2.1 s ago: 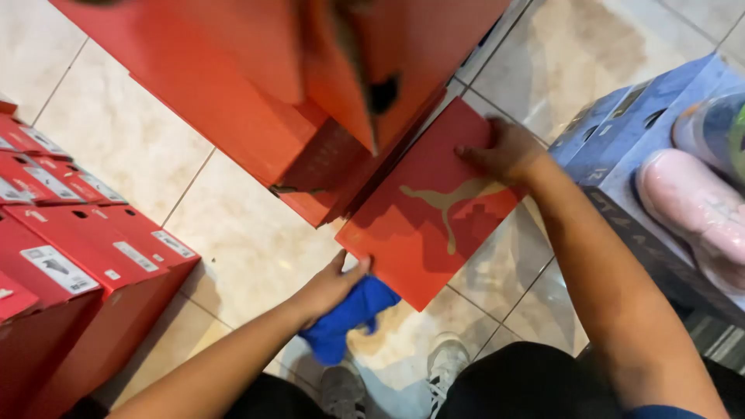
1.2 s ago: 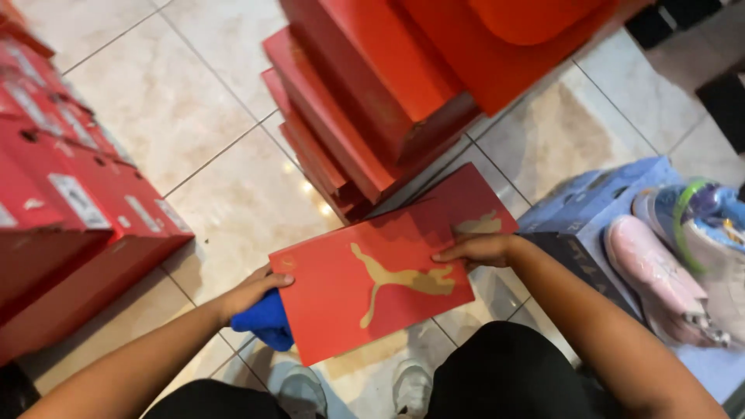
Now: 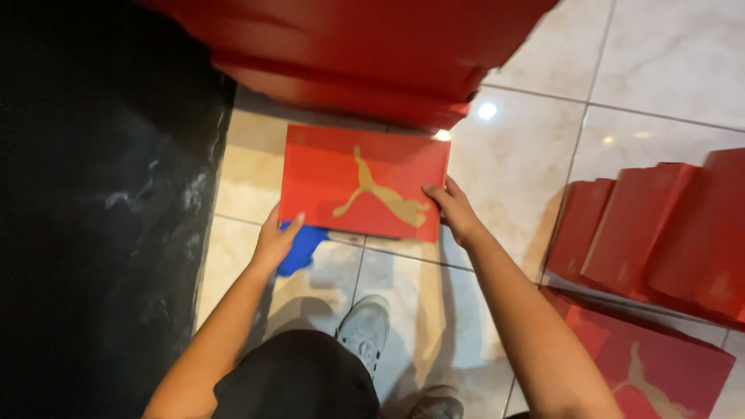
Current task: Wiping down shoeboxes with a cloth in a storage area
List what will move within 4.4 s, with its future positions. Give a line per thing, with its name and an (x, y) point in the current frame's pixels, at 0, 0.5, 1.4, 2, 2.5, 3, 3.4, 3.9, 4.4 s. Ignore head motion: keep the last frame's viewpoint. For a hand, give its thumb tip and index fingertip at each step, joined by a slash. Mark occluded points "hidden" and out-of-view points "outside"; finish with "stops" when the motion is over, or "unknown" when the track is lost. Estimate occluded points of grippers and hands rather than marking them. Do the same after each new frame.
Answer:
red Puma shoebox: (364, 183) (359, 162) (352, 165) stops
red Puma shoebox: (640, 367) (640, 367) (640, 367) (613, 358) (556, 373) (550, 370) (565, 366) (568, 367) (571, 367)
blue cloth: (300, 248) (289, 224) outside (600, 362) (600, 335) (550, 306) (560, 375) (565, 383) (583, 388)
left hand: (310, 215)/(294, 195) (286, 190)/(254, 174) outside (581, 320)/(595, 299) (546, 335)/(559, 319) (540, 332)/(543, 299) (544, 320)/(544, 302) (548, 319)/(549, 304) (551, 323)/(553, 309)
right hand: (421, 186)/(435, 173) (427, 190)/(453, 175) outside (564, 366)/(601, 350) (583, 325)/(601, 328) (561, 321)/(556, 315) (533, 380)/(549, 358) (537, 401)/(551, 376) (556, 389)/(578, 372)

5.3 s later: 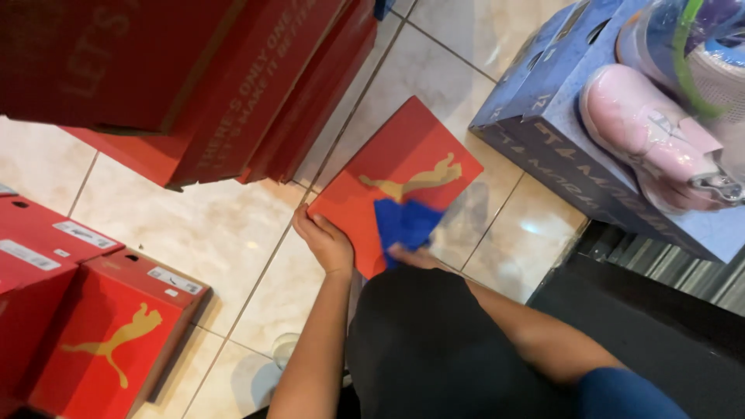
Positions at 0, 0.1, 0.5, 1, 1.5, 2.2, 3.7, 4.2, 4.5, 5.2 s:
red Puma shoebox: (396, 186) (398, 188) (393, 187) (397, 187) (405, 191) (407, 199) (377, 209) (397, 200) (390, 199) (401, 195)
blue cloth: (405, 226) (393, 243) (411, 230) (400, 183) (355, 229) (360, 199) (426, 178) (460, 205) (473, 179) (468, 250)
left hand: (319, 212)/(308, 201) (319, 213)/(308, 202) (315, 207)/(309, 197) (432, 213)/(419, 180) (342, 226)/(316, 221) (362, 165)/(359, 173) (447, 195)/(455, 151) (479, 257)/(493, 206) (500, 209)/(513, 167) (469, 302)/(495, 265)
right hand: (401, 232)/(409, 238) (398, 234)/(410, 236) (392, 232)/(415, 222) (435, 158)/(445, 124) (435, 159)/(451, 124) (432, 169)/(445, 135) (490, 203)/(462, 179) (513, 213)/(482, 197) (528, 212)/(494, 200) (536, 215)/(515, 199)

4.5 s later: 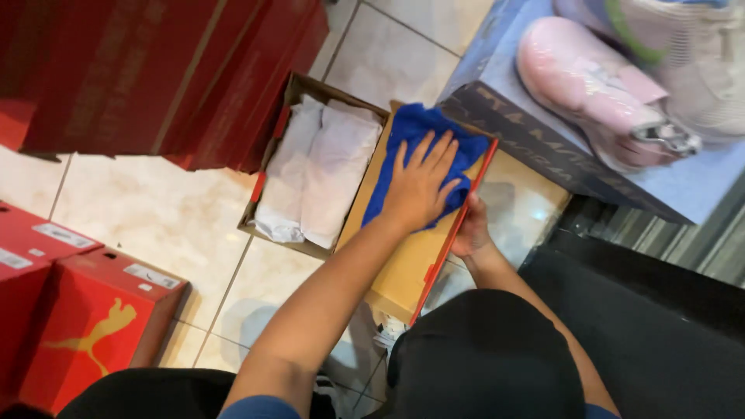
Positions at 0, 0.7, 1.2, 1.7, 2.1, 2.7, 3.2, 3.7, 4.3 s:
red Puma shoebox: (355, 186) (372, 183) (372, 177) (326, 171) (328, 177) (315, 214) (218, 275) (117, 332) (102, 336)
blue cloth: (425, 161) (424, 230) (440, 172) (235, 222) (221, 308) (255, 313) outside outside outside
left hand: (454, 189)/(461, 145) (424, 280)/(450, 244) (467, 225)/(477, 185) (237, 221)/(257, 195) (250, 260)/(255, 268) (258, 266)/(258, 250) (112, 359)/(121, 331) outside outside
right hand: (489, 191)/(458, 182) (503, 195)/(483, 181) (504, 178)/(479, 167) (386, 151)/(401, 94) (365, 147)/(374, 114) (351, 190)/(357, 158) (259, 250)/(239, 193) (68, 335)/(91, 281) (70, 321)/(85, 289)

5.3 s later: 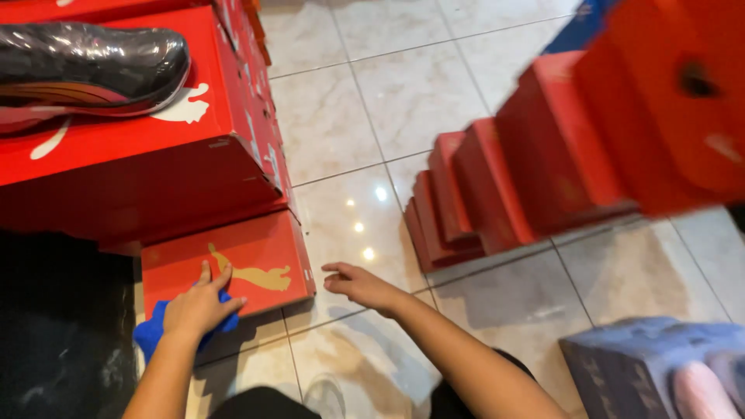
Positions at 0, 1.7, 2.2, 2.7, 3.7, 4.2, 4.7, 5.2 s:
blue cloth: (175, 326) hidden hidden outside outside hidden outside hidden

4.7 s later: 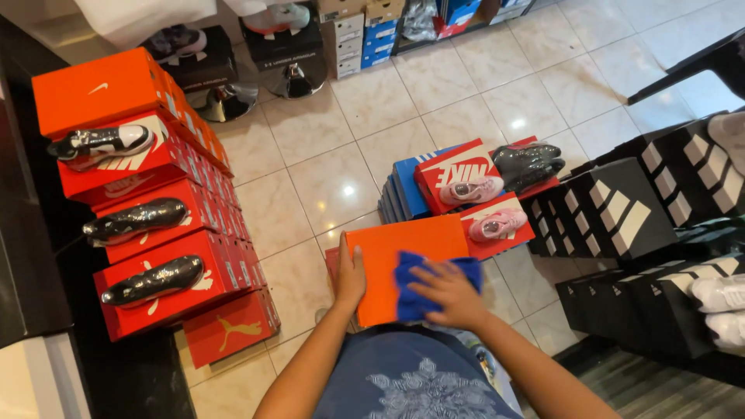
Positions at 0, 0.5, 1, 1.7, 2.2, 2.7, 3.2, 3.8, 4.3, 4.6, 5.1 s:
blue cloth: (431, 286) (415, 292) (440, 271) (504, 274) (438, 322) (449, 336) (595, 276) (488, 297) (394, 377) (313, 393) (272, 350)
orange Nike shoebox: (410, 270) (409, 263) (406, 263) (416, 277) (418, 295) (415, 301) (412, 273) (408, 246) (299, 355) (255, 375) (225, 336)
left hand: (358, 248)/(344, 233) (354, 247)/(340, 232) (355, 245)/(341, 230) (324, 303)/(357, 316) (363, 348)/(354, 311) (357, 355)/(351, 318) (328, 313)/(350, 293) (362, 264)/(353, 258) (248, 389)/(237, 378) (220, 403)/(221, 398) (203, 360)/(197, 358)
right hand: (422, 309)/(409, 283) (412, 324)/(393, 299) (426, 292)/(423, 268) (520, 273)/(519, 268) (444, 327)/(429, 296) (439, 358)/(419, 331) (601, 257)/(585, 233) (472, 271)/(470, 280) (364, 365)/(361, 348) (284, 387)/(291, 374) (257, 343)/(265, 323)

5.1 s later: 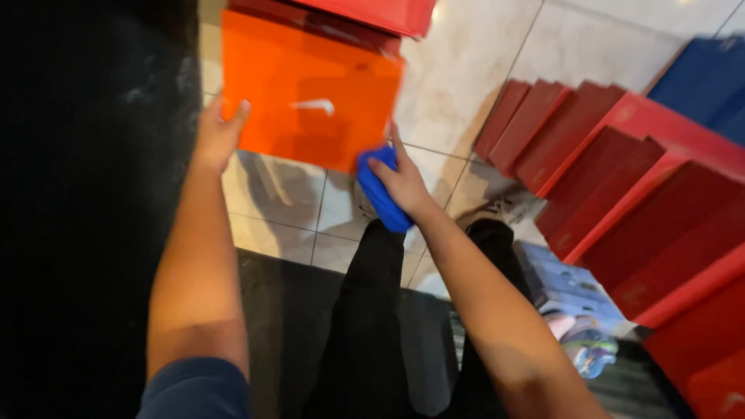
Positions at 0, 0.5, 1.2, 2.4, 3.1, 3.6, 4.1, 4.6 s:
blue cloth: (382, 190) (372, 167) outside outside outside outside (717, 402) outside
left hand: (253, 107)/(240, 90) (242, 80)/(230, 61) (665, 354)/(651, 300) outside outside outside outside outside
right hand: (368, 163)/(392, 127) (366, 131)/(386, 107) outside outside outside outside outside outside

